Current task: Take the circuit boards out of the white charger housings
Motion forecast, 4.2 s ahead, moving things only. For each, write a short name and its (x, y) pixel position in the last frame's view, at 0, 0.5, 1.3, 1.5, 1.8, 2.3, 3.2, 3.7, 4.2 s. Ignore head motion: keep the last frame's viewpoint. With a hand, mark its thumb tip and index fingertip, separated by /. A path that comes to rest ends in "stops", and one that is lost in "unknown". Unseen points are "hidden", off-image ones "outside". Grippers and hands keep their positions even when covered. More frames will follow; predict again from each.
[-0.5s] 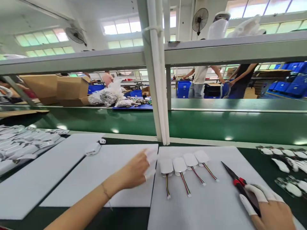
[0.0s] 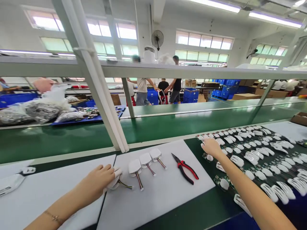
white charger housing with wires: (114, 179) (105, 190) (128, 196) (127, 199) (119, 200) (116, 199) (111, 198) stops
green circuit board with plug cap: (203, 138) (197, 135) (178, 130) (156, 147) (147, 173) (143, 175) (140, 182) (137, 180) (140, 183)
left hand: (97, 185)/(108, 185) (121, 196)/(117, 177) (133, 182)/(133, 188) (128, 174)/(130, 182) (131, 176)/(132, 186) (135, 188)/(134, 195) (136, 197)/(136, 204) (132, 202)/(131, 215) (132, 200)/(130, 213)
right hand: (200, 143)/(203, 142) (197, 133)/(199, 135) (179, 126)/(177, 130) (155, 149)/(154, 148) (146, 178)/(146, 166) (145, 181)/(146, 172) (139, 194)/(140, 189) (138, 195)/(145, 205) (146, 194)/(149, 204)

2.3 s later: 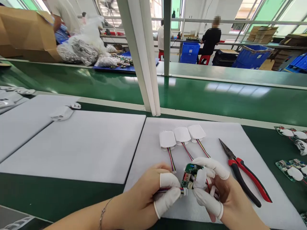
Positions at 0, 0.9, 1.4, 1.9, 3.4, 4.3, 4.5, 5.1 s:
white charger housing with wires: (149, 191) (142, 178) (142, 177) (142, 175) hidden hidden hidden hidden
green circuit board with plug cap: (194, 177) (185, 183) (181, 181) (182, 180) (179, 176) (186, 173) (186, 173) (178, 182)
left hand: (177, 190)/(175, 199) (173, 193)/(173, 202) (167, 194)/(164, 211) (167, 192)/(163, 208) (165, 183)/(162, 196) (177, 176)/(175, 176) (176, 174)/(176, 173) (169, 190)/(177, 186)
right hand: (193, 184)/(191, 163) (180, 196)/(177, 179) (178, 196)/(186, 212) (186, 193)/(188, 208) (183, 188)/(178, 186) (182, 185)/(178, 169) (182, 186)/(180, 178) (189, 200)/(184, 174)

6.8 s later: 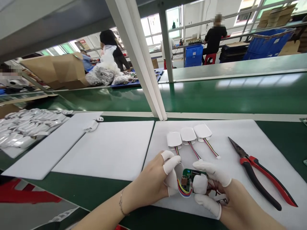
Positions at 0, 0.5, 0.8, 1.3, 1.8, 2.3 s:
white charger housing with wires: (174, 179) (176, 188) (180, 192) (179, 192) (181, 191) (173, 179)
green circuit board with plug cap: (195, 181) (189, 183) (190, 188) (190, 189) (190, 189) (179, 174)
left hand: (175, 183)/(183, 163) (172, 183)/(185, 169) (177, 189)/(188, 172) (180, 195)/(188, 172) (184, 198)/(192, 174) (187, 204)/(185, 174)
right hand: (198, 192)/(189, 168) (201, 192)/(186, 182) (210, 204)/(192, 195) (214, 207)/(201, 209) (196, 216)/(191, 201) (195, 196)/(185, 168)

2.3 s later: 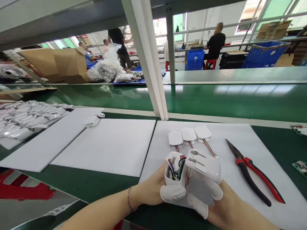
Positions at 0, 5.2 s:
red and black needle-nose pliers: (244, 162) (219, 182)
white charger housing with wires: (175, 172) (179, 188)
green circuit board with plug cap: (181, 169) (185, 185)
right hand: (195, 189)/(188, 162) (236, 210)/(243, 208)

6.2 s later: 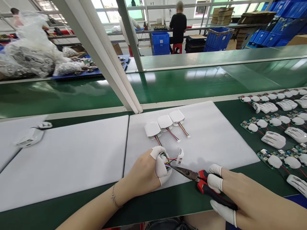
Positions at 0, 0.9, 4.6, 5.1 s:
red and black needle-nose pliers: (201, 179) (200, 170) (209, 126) (210, 127)
white charger housing with wires: (153, 129) (153, 129) (153, 133) (154, 138)
left hand: (165, 167)/(166, 154) (167, 165)/(170, 157) (138, 137)/(151, 133) unknown
right hand: (217, 197)/(213, 198) (217, 171)/(211, 174) (224, 127)/(229, 121) (247, 134)/(251, 129)

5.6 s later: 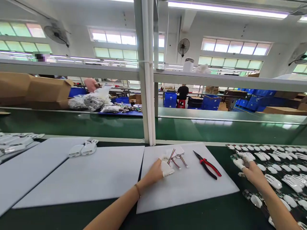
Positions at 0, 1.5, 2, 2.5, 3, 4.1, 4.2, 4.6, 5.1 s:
white charger housing with wires: (165, 166) hidden hidden hidden (159, 175) (147, 173) stops
green circuit board with plug cap: (238, 160) hidden hidden (183, 159) (176, 162) (174, 167) (173, 166) (171, 169) (174, 167)

